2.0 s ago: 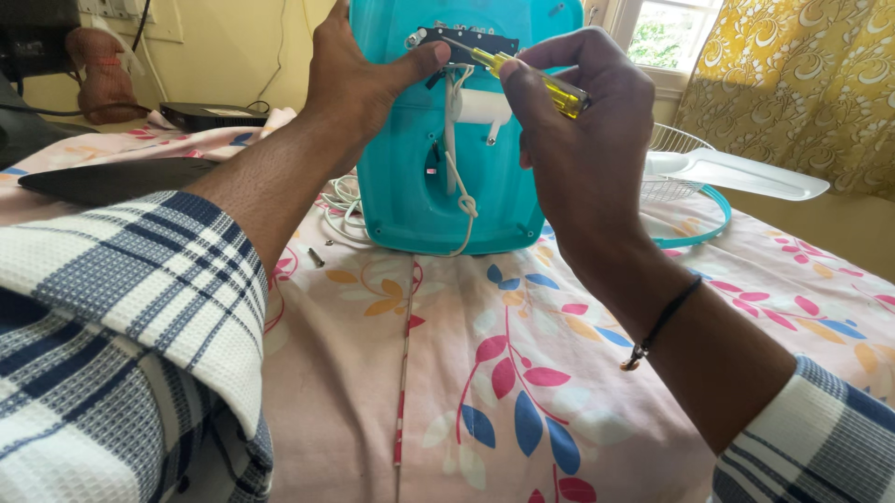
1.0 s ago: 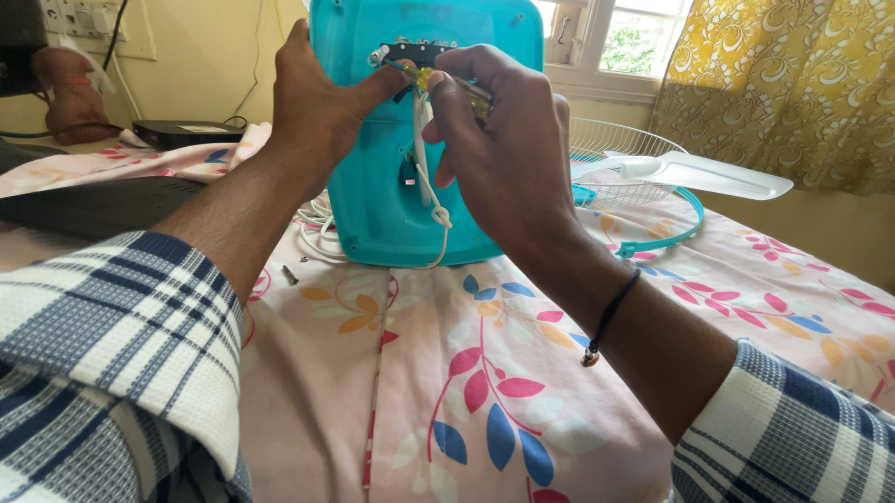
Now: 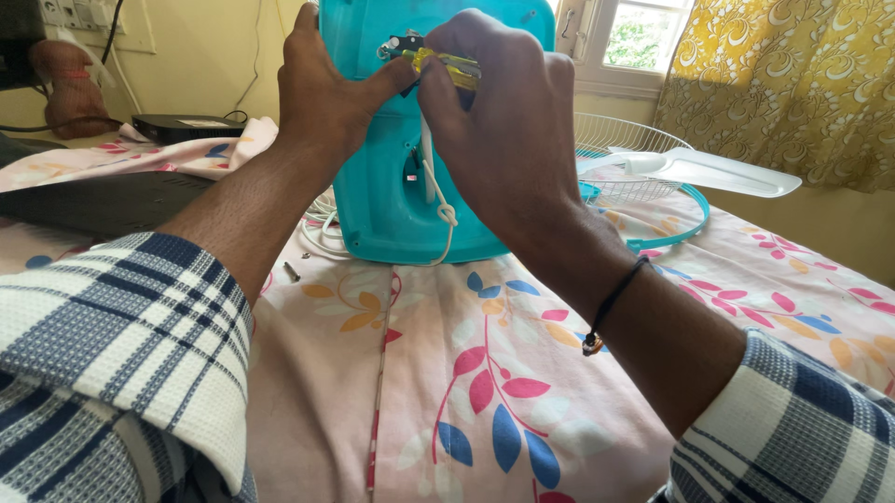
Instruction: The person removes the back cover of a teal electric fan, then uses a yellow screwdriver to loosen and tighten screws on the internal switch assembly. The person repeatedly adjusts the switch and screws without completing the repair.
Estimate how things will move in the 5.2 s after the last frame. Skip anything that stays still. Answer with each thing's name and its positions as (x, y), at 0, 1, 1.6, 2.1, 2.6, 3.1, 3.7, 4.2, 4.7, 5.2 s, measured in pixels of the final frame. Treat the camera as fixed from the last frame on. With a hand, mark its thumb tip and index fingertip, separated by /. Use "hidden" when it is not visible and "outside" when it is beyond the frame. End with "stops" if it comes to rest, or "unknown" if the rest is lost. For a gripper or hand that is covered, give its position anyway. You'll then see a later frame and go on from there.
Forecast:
yellow screwdriver: (436, 63) (438, 51) (429, 58) (434, 68) (447, 89) (454, 65) (437, 81) (442, 44) (439, 53) (432, 54)
left hand: (409, 70)/(348, 20) (427, 72)/(358, 6) (425, 71)/(356, 3) (420, 71)/(357, 0) (417, 69)/(357, 5) (422, 69)/outside (417, 74)/(352, 13) stops
right hand: (424, 58)/(430, 48) (413, 59)/(433, 40) (424, 64)/(417, 56) (445, 65)/(466, 47) (455, 85)/(451, 83) (478, 66)/(464, 69) (455, 70)/(443, 72) (430, 39)/(434, 26) (439, 65)/(445, 48) (430, 71)/(423, 50)

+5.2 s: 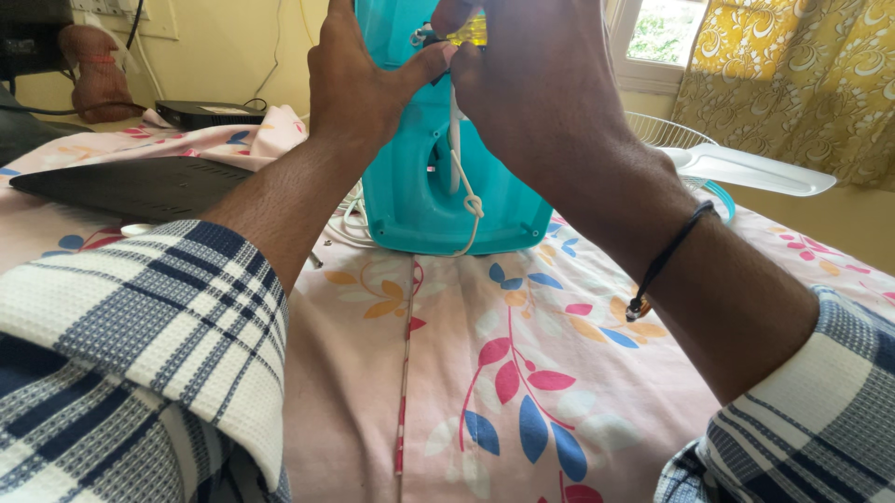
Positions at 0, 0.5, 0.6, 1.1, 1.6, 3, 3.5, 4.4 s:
yellow screwdriver: (470, 32) (470, 32) (471, 34) (483, 43) (480, 46) (584, 242) stops
left hand: (447, 56)/outside (448, 56)/outside (448, 56)/outside (446, 61)/outside (446, 59)/(383, 3) (437, 55)/(367, 11) (445, 53)/outside (429, 52)/(371, 23)
right hand: (460, 54)/(454, 32) (475, 38)/(492, 41) (470, 39)/(482, 38) (477, 52)/(470, 30) (477, 47)/(480, 33) (568, 166)/(579, 167) (423, 10)/(442, 17) (416, 35)/(425, 23)

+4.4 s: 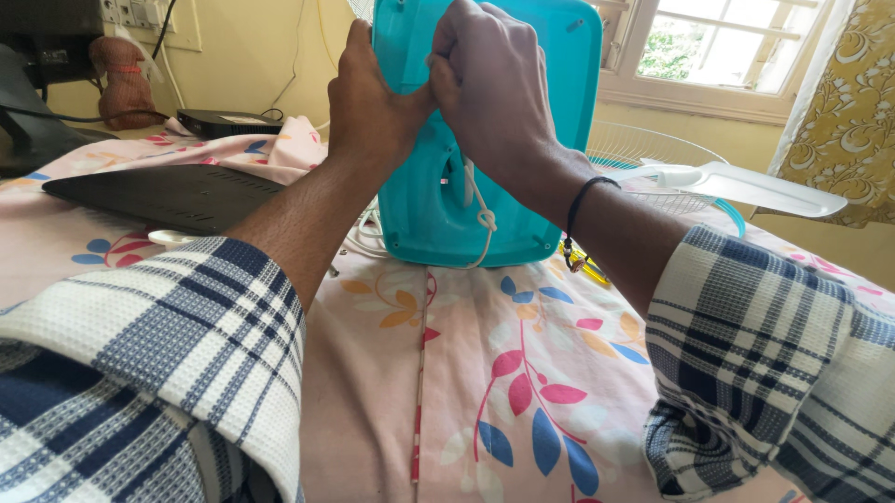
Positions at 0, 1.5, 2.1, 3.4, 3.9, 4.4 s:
small silver screw: hidden (504, 180) (486, 187) (247, 251) (249, 256) hidden
left hand: (449, 74)/(394, 46) (442, 103)/(377, 83) (496, 200)/(490, 179) (245, 262)/(236, 263) (237, 265)/(234, 261) (250, 230)/(241, 234)
right hand: (438, 58)/(447, 48) (506, 190)/(506, 179) (506, 185)/(516, 167) (464, 216)/(457, 221) (478, 209)/(470, 209) (545, 175)/(537, 157)

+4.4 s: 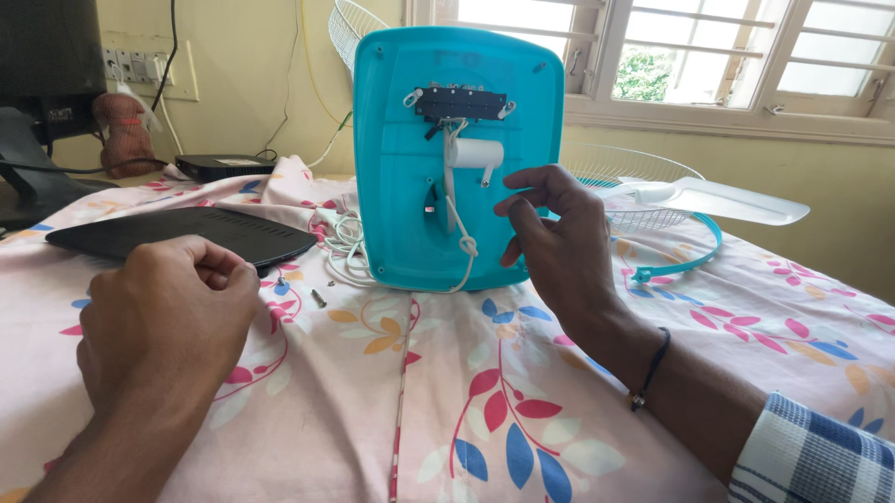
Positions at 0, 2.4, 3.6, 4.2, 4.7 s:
yellow screwdriver: hidden (574, 170) (557, 160) (561, 139) (561, 137)
left hand: (241, 274)/(233, 279) (488, 117)/(424, 54) (494, 118)/(438, 92) (494, 118)/(444, 98) (499, 116)/(451, 85)
right hand: (518, 206)/(510, 189) (570, 186)/(572, 177) (550, 162)/(554, 142) (559, 146)/(558, 118) (548, 140)/(555, 117)

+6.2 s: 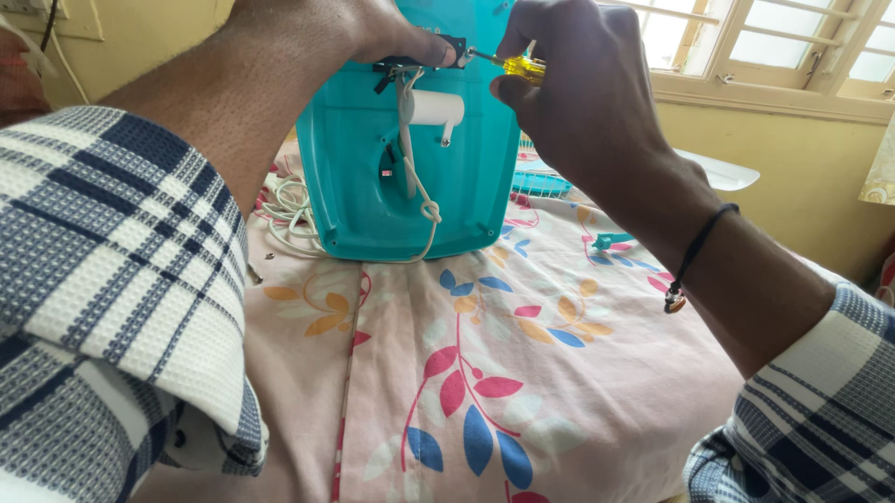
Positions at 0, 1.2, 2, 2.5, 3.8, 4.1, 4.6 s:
yellow screwdriver: (522, 67) (527, 80) (537, 72) (526, 44) (521, 63) (526, 69) (534, 78)
right hand: (491, 80)/(513, 53) (517, 102)/(512, 62) (542, 54)/(545, 68) (512, 48)/(533, 37) (501, 66)/(517, 49) (518, 90)/(516, 59) (535, 97)/(541, 71)

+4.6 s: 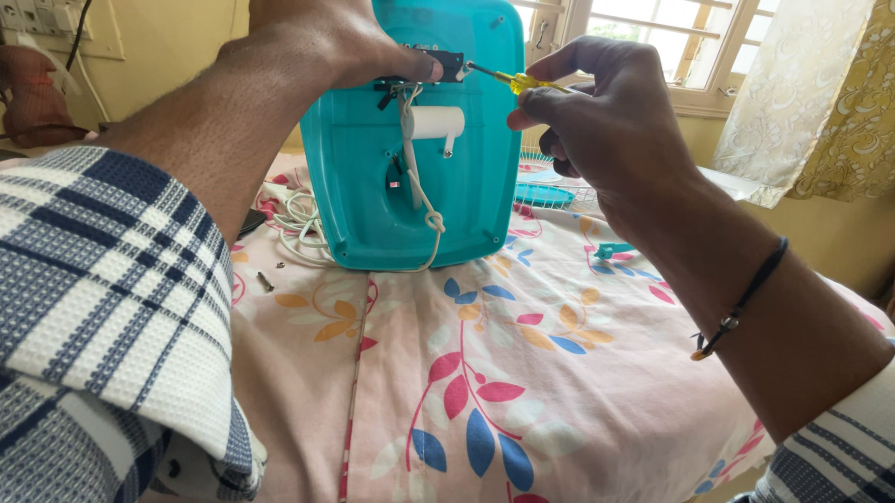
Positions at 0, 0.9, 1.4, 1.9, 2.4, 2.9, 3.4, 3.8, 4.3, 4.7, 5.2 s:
yellow screwdriver: (526, 85) (512, 51) (512, 61) (527, 74) (514, 72) (514, 60) (532, 50) (527, 60) (525, 58) (520, 70) (524, 71)
left hand: (438, 83)/(374, 31) (448, 80)/(371, 2) (438, 87)/outside (416, 71)/outside (400, 59)/(326, 47) (396, 59)/(345, 46) (410, 72)/(349, 43) (409, 72)/(348, 49) (411, 68)/(344, 50) (411, 66)/(343, 50) (409, 65)/(337, 47)
right hand: (526, 104)/(533, 78) (498, 44)/(508, 42) (502, 42)/(519, 27) (515, 80)/(529, 70) (511, 76)/(521, 67) (509, 30)/(517, 50) (505, 59)/(517, 53) (521, 40)/(540, 34) (498, 73)/(518, 54) (522, 53)/(541, 61) (501, 80)/(507, 57)

